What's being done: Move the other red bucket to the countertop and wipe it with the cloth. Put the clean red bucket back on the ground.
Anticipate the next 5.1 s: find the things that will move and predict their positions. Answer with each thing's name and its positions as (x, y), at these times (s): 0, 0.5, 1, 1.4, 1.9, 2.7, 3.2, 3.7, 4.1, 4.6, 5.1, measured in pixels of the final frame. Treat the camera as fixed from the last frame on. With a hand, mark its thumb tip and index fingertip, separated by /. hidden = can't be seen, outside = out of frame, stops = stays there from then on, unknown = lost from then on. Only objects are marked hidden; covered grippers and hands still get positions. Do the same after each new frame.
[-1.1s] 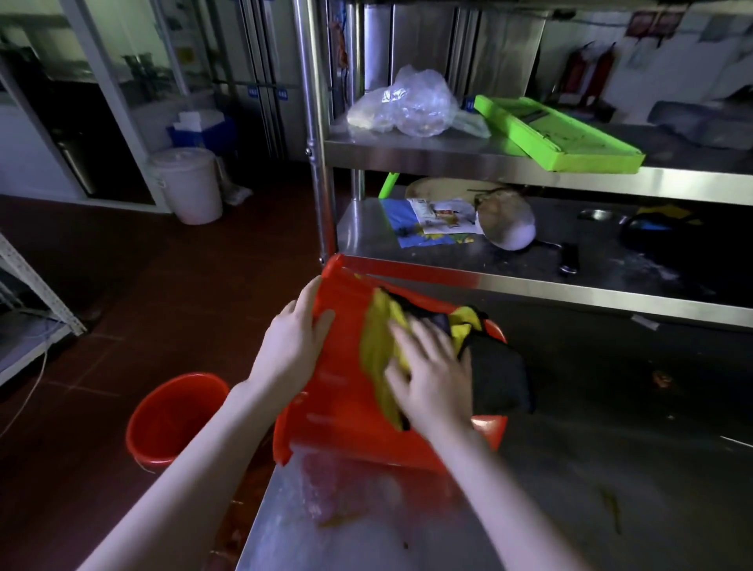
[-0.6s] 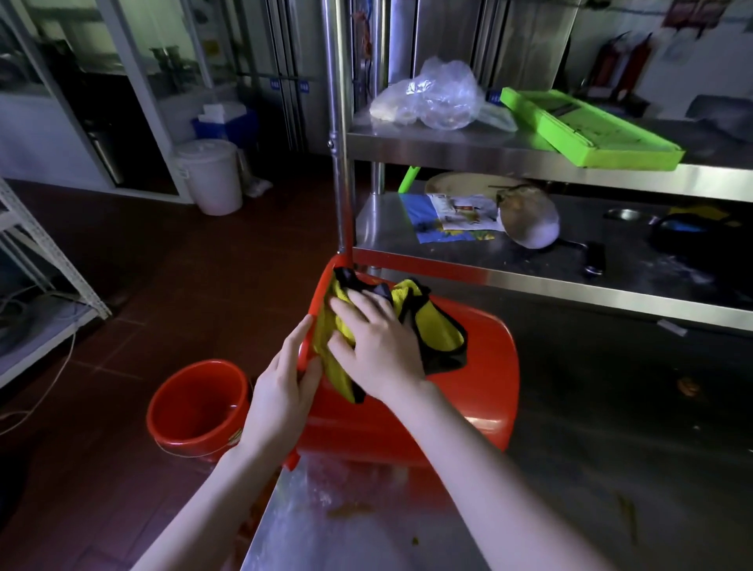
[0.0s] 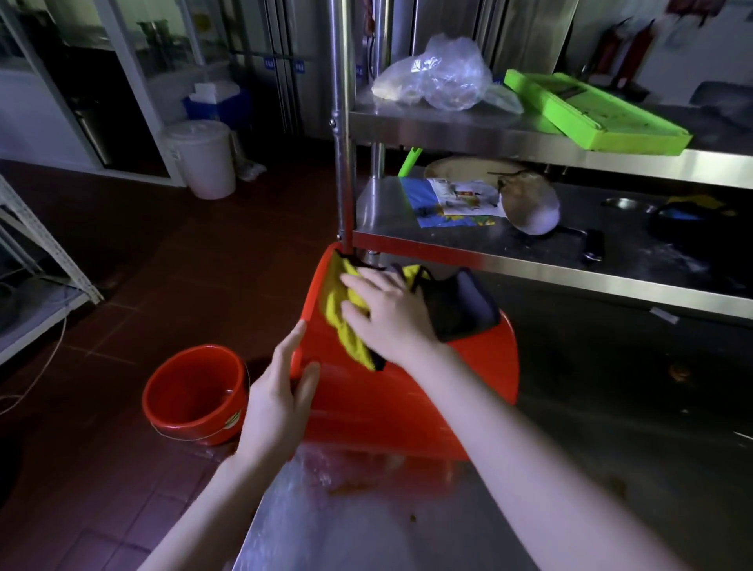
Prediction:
red plastic bucket: (400, 365) (386, 342) (344, 320) (345, 344) (319, 346) (42, 429) (127, 426) (172, 475) (188, 494) (193, 487) (231, 486)
yellow and black cloth: (409, 308) (448, 349) (436, 456) (436, 456) (436, 456) (436, 456) (436, 456) hidden hidden hidden hidden
left hand: (314, 366)/(298, 318) (340, 355)/(322, 289) (330, 359)/(343, 286) (343, 397)/(358, 353) (264, 431)/(178, 362) outside (27, 498)/(5, 489) (98, 523)/(84, 513) (127, 538)/(112, 529) (133, 513)/(126, 501) (179, 500)/(176, 495)
right hand: (344, 303)/(341, 278) (451, 408)/(426, 370) (459, 403)/(450, 368) (432, 299)/(452, 284) (400, 328)/(437, 284) (108, 438)/(135, 368) (185, 413)/(205, 387) (215, 470)/(234, 453) (230, 495)/(247, 475) (223, 496)/(226, 483) (260, 506)/(264, 510)

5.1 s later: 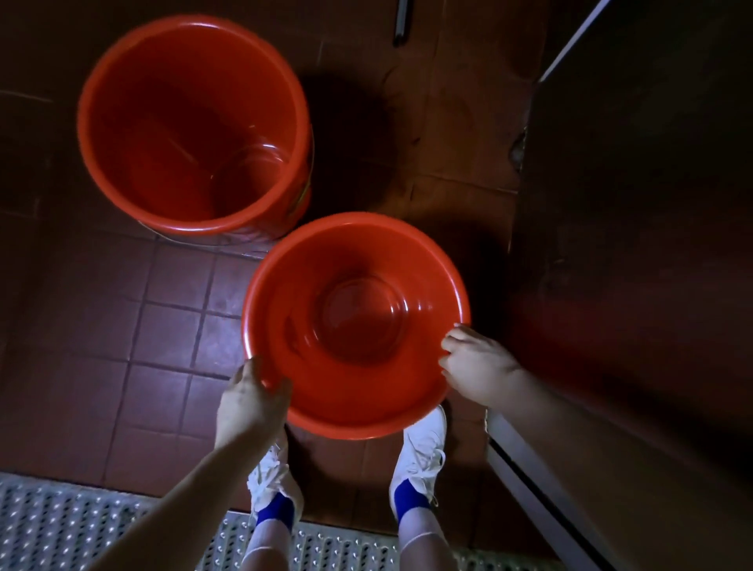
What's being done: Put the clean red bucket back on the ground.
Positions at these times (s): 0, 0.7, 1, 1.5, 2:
red plastic bucket: (356, 324) (422, 329) stops
red plastic bucket: (198, 130) (198, 130) (198, 130) (190, 108) (352, 89)
left hand: (283, 374)/(269, 358) (309, 309)/(287, 280) (212, 221)/(186, 203) (145, 170)/(122, 174) (286, 149)/(278, 123)
right hand: (437, 366)/(437, 363) (445, 304)/(429, 282) (326, 200)/(316, 174) (277, 170)/(282, 175) (413, 169)/(413, 166)

